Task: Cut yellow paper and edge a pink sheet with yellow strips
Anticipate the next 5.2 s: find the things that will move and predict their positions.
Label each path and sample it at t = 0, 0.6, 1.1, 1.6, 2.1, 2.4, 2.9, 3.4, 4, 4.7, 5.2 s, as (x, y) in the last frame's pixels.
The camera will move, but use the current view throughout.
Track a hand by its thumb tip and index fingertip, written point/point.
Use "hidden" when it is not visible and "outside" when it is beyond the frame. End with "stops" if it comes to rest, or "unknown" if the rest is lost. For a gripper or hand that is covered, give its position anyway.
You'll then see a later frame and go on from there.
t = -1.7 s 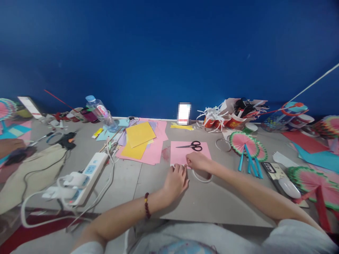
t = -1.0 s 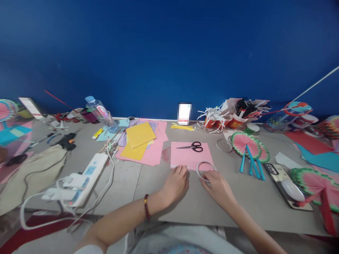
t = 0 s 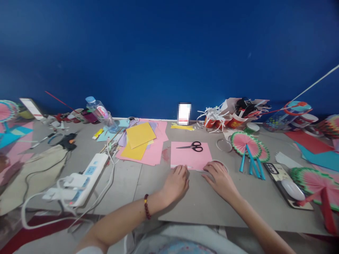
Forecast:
white tape roll: (218, 169) (219, 173) (220, 177) (220, 177) (220, 177) (220, 177) (220, 177) (220, 178) (220, 178) (221, 179) (225, 179)
left hand: (187, 180)/(189, 167) (188, 181)/(188, 167) (187, 181)/(189, 167) (187, 181)/(189, 168) (190, 182)/(190, 166) (195, 186)/(191, 166) (194, 187)/(192, 166) (194, 187)/(191, 166) (193, 185)/(187, 171) (203, 182)/(200, 172) (203, 182)/(201, 170)
right hand: (205, 173)/(204, 169) (205, 165)/(205, 170) (205, 163)/(206, 170) (206, 164)/(205, 170) (205, 165)/(205, 169) (205, 165)/(205, 169) (205, 165)/(205, 168) (205, 165)/(204, 168) (205, 165)/(204, 168) (207, 168)/(206, 167) (211, 168)/(212, 170)

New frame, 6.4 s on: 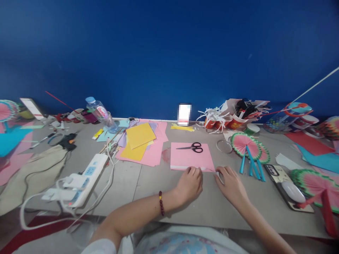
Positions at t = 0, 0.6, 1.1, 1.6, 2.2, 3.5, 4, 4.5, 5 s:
white tape roll: (226, 176) (229, 172) (231, 167) (232, 166) (231, 165) (221, 173) (218, 181) (216, 184) (206, 178)
left hand: (202, 183)/(202, 170) (202, 184)/(200, 170) (202, 183)/(201, 170) (202, 183)/(200, 171) (202, 183)/(200, 171) (198, 171)/(199, 167) (195, 168)/(194, 170) (196, 168)/(197, 167) (192, 164)/(195, 162)
right hand: (218, 174)/(216, 172) (219, 167)/(218, 172) (217, 165)/(217, 168) (216, 166)/(217, 167) (217, 168)/(216, 168) (208, 168)/(212, 173) (210, 175)/(213, 180) (209, 176)/(211, 180) (205, 171)/(206, 173)

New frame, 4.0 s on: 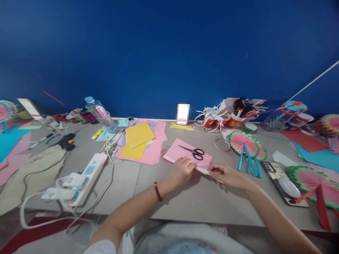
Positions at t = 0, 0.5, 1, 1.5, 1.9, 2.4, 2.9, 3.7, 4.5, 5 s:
pink paper sheet: (188, 155) (188, 156) (187, 154) (186, 153) (186, 154) (185, 156) (187, 161) (186, 160) (188, 162) (192, 156)
white tape roll: (216, 179) (214, 181) (204, 175) (201, 172) (202, 173) (204, 178) (199, 186) (190, 189) (189, 189) (184, 172)
black-handled scissors: (193, 152) (193, 152) (193, 152) (193, 152) (193, 152) (193, 152) (193, 152) (193, 152) (194, 153) (201, 149)
left hand: (193, 166)/(193, 168) (195, 166)/(195, 165) (190, 162)/(194, 160) (189, 160)/(195, 154) (188, 161)/(192, 163) (185, 162)/(191, 161) (172, 162)/(181, 157) (185, 172)/(187, 170) (186, 173)/(186, 173) (187, 161)/(186, 162)
right hand: (208, 172)/(211, 177) (208, 173)/(209, 177) (204, 169)/(205, 170) (203, 168)/(203, 170) (204, 170)/(204, 172) (201, 177)/(203, 173) (197, 182)/(195, 176) (187, 179)/(187, 169) (198, 158)/(195, 152) (212, 153)/(207, 153)

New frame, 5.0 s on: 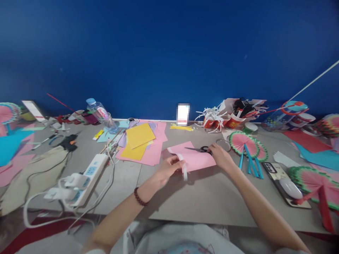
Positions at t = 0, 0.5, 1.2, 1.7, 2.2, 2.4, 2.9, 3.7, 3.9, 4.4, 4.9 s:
pink paper sheet: (192, 157) (189, 149) (188, 147) (186, 148) (186, 150) (185, 151) (187, 150) (184, 150) (187, 150) (182, 151) (183, 151)
black-handled scissors: (201, 150) (210, 151) (216, 174) (210, 170) (207, 167) (205, 167) (206, 166) (206, 168) (208, 167) (202, 166) (202, 166)
left hand: (187, 161)/(186, 163) (185, 160)/(184, 155) (183, 156)/(183, 159) (184, 156)/(184, 159) (185, 159)/(185, 162) (185, 159)/(185, 163) (184, 159)/(185, 162) (183, 158)/(183, 161) (182, 158)/(183, 162) stops
right hand: (212, 153)/(207, 153) (211, 155)/(211, 156) (220, 181)/(219, 175) (214, 176)/(213, 172) (212, 172)/(211, 170) (211, 171)/(210, 170) (211, 172)/(209, 170) (213, 174)/(212, 171) (213, 172)/(211, 169) (209, 170)/(208, 168) (207, 170)/(207, 169)

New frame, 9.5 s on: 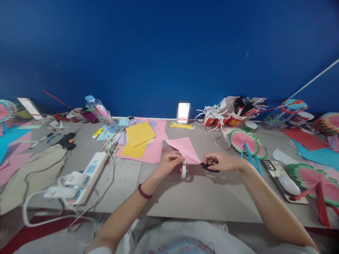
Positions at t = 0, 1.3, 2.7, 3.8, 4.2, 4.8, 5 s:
pink paper sheet: (184, 150) (184, 150) (185, 148) (179, 143) (168, 147) (166, 145) (165, 145)
white tape roll: (183, 170) (183, 170) (181, 174) (188, 160) (183, 159) (180, 156) (180, 156)
black-handled scissors: (203, 165) (202, 165) (207, 172) (194, 158) (201, 155) (193, 176) (192, 175)
left hand: (185, 157)/(185, 163) (185, 157)/(183, 164) (183, 155)/(182, 161) (179, 153)/(183, 164) (176, 150)/(183, 162) (171, 148)/(174, 160) (171, 148)/(175, 161)
right hand: (206, 169)/(207, 169) (204, 169)/(208, 168) (200, 180)/(202, 171) (199, 165)/(196, 156) (194, 162)/(199, 156) (197, 183)/(189, 187) (196, 182)/(188, 187)

